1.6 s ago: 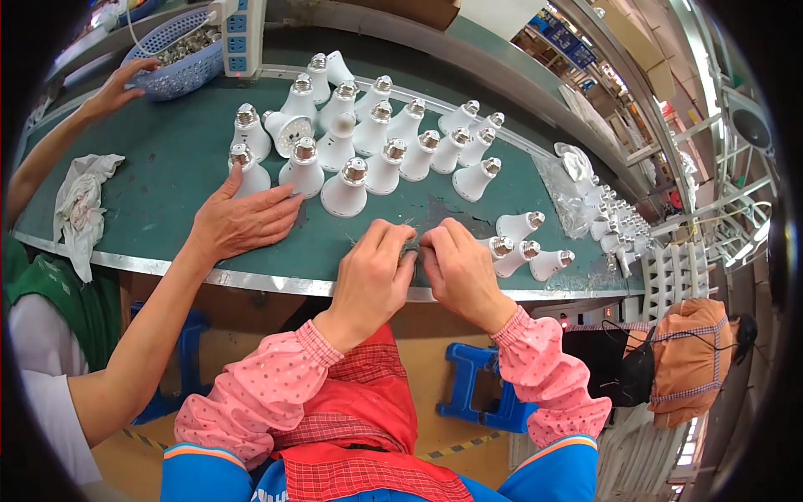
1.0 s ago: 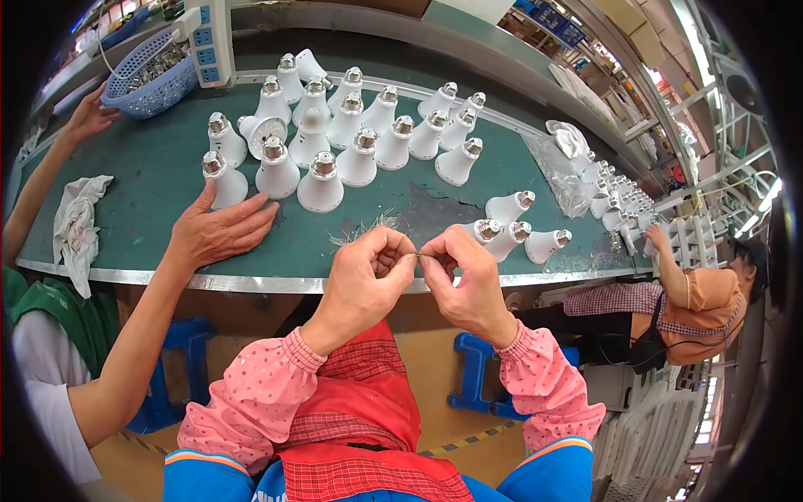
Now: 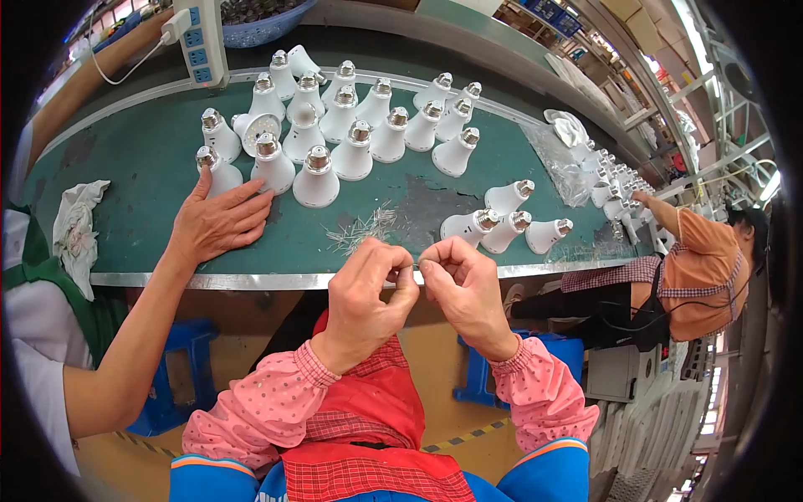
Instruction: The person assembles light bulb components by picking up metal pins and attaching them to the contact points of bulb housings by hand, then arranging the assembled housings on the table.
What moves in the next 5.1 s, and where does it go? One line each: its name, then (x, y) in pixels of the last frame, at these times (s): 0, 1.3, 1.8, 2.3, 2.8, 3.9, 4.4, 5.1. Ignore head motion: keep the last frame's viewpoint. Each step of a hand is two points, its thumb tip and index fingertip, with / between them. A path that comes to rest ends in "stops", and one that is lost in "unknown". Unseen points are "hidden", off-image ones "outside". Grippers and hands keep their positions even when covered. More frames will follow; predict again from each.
white bulb housing with metal cap: (316, 179) (316, 179) (321, 178) (426, 216) stops
thin metal pin: (417, 265) (421, 257) (432, 225) (443, 194) hidden hidden hidden hidden
left hand: (404, 269)/(404, 263) (414, 261)/(414, 256) (333, 178)/(311, 143) (438, 220)/(429, 190) stops
right hand: (421, 265)/(422, 265) (432, 262)/(438, 260) (402, 217)/(407, 218) (449, 195)/(451, 194) (449, 213)/(452, 201) (436, 190)/(442, 196) (445, 190)/(443, 195) (442, 196)/(440, 195)

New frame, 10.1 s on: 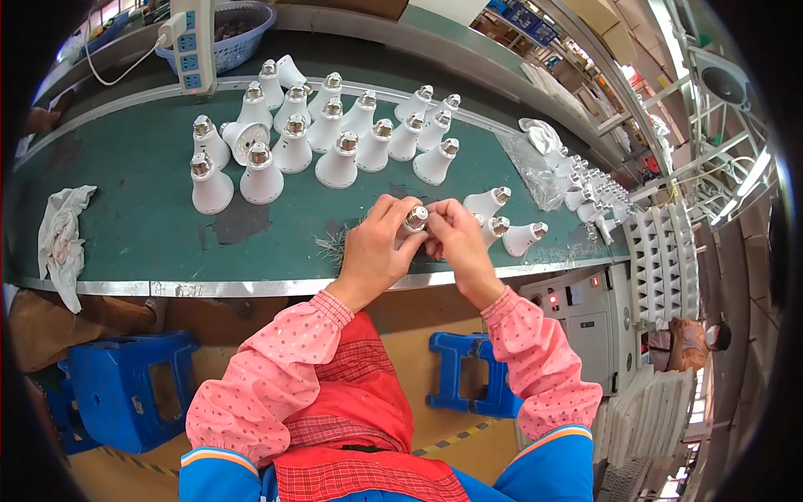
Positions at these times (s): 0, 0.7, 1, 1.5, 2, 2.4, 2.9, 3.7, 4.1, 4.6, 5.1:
white bulb housing with metal cap: (412, 225) (453, 229) (452, 232) (463, 234) (458, 232) (459, 233) (450, 234) (455, 236) (456, 238) (454, 235) (447, 233)
left hand: (419, 236)/(417, 205) (461, 237)/(455, 212) (457, 236)/(473, 208) (460, 230)/(471, 218) (455, 232)/(463, 216) (456, 233)/(470, 216) (456, 219)/(456, 207) (469, 212)/(467, 212) (466, 211)/(464, 211) (467, 208)/(463, 204) (459, 195)/(455, 194)
right hand: (429, 215)/(424, 216) (473, 214)/(463, 212) (461, 231)/(455, 222) (441, 242)/(461, 214) (434, 239)/(454, 215) stops

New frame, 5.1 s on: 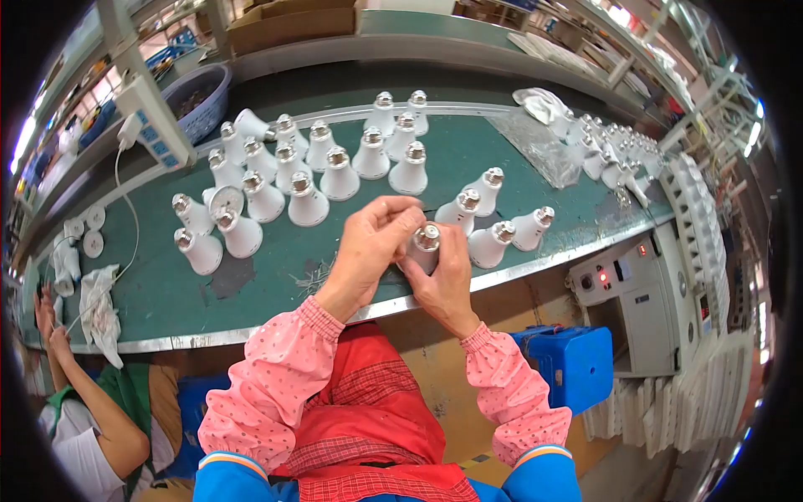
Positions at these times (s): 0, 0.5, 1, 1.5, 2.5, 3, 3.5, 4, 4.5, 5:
thin metal pin: hidden hidden hidden hidden hidden (328, 260) (325, 264) (324, 269) (324, 276) (324, 280)
left hand: (412, 208)/(417, 205) (299, 243)/(307, 240) (299, 252)/(305, 248) (298, 254)/(304, 251) (318, 255)/(313, 247) (322, 262)/(316, 256) (318, 268)/(312, 265) (307, 266)/(300, 262) (316, 283)/(308, 277) (313, 287)/(305, 283)
right hand: (407, 258)/(425, 227) (369, 262)/(360, 249) (364, 248)/(359, 241) (362, 245)/(360, 238) (342, 256)/(337, 249) (341, 264)/(338, 255) (332, 265)/(336, 262) (365, 316)/(376, 310) (332, 277)/(334, 275) (331, 282)/(336, 279)

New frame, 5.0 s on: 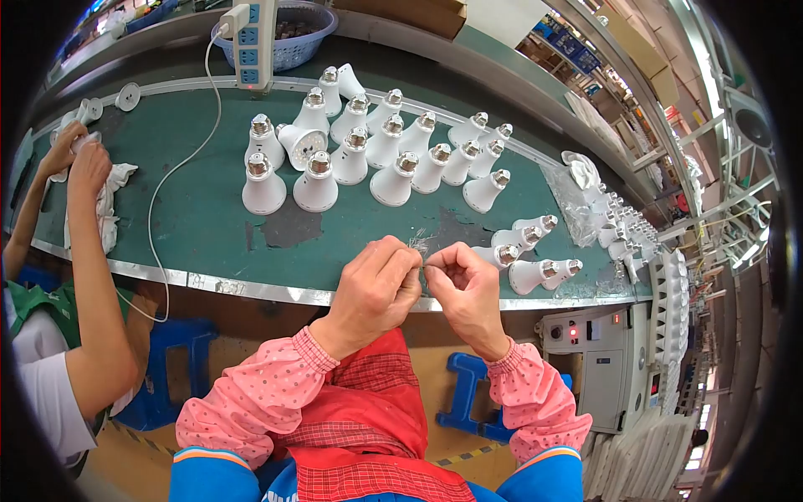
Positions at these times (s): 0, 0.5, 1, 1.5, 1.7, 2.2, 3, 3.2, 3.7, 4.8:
white bulb housing with metal cap: (394, 181) (394, 181) (394, 181) (394, 181) (394, 181) (394, 181) (401, 182) (404, 198) stops
thin metal pin: (423, 265) (421, 262) (418, 260) (414, 264) (413, 260) (413, 262) (422, 198) (424, 183) hidden hidden
left hand: (408, 268)/(414, 263) (409, 260)/(408, 256) (411, 267)/(410, 262) (405, 267)/(404, 263) (405, 264)/(407, 260) (405, 265)/(406, 261) (412, 192)/(402, 162) (412, 212)/(403, 180) stops
right hand: (426, 269)/(429, 267) (433, 267)/(434, 258) (424, 266)/(428, 263) (424, 271)/(426, 265) (422, 268)/(424, 259) (422, 265)/(421, 260) (439, 187)/(444, 187) (432, 185)/(437, 183) (424, 185)/(427, 177) (415, 174)/(417, 177)

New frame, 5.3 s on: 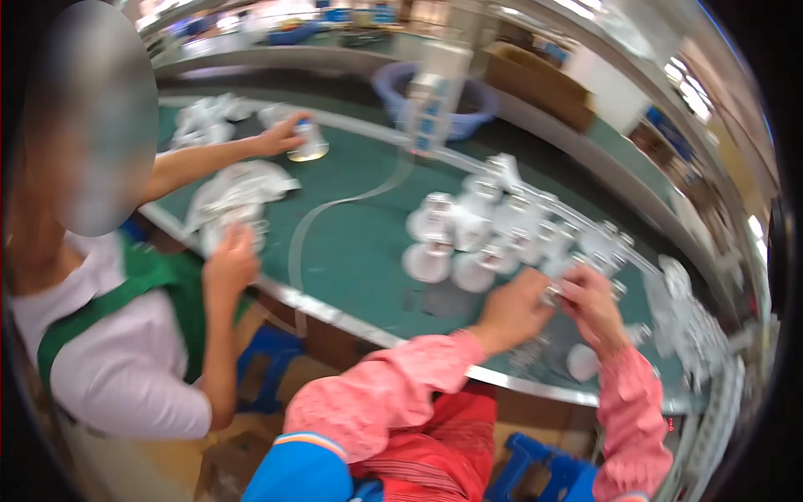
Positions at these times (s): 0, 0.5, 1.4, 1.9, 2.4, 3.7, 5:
white bulb housing with metal cap: (548, 295) (566, 297) (583, 312) stops
thin metal pin: hidden hidden hidden (554, 329) (552, 333) (555, 354) (550, 354)
left hand: (548, 309)/(545, 286) (571, 314)/(573, 287) (533, 319)/(532, 306) (547, 337)/(551, 329) (544, 336)/(545, 333) (548, 355)/(545, 354) (544, 357)/(543, 355)
right hand: (559, 284)/(564, 282) (557, 342)/(562, 337) (555, 336)/(558, 333) (556, 329)/(552, 332) (556, 340)/(560, 334) (556, 359)/(558, 357) (552, 361)/(558, 358)

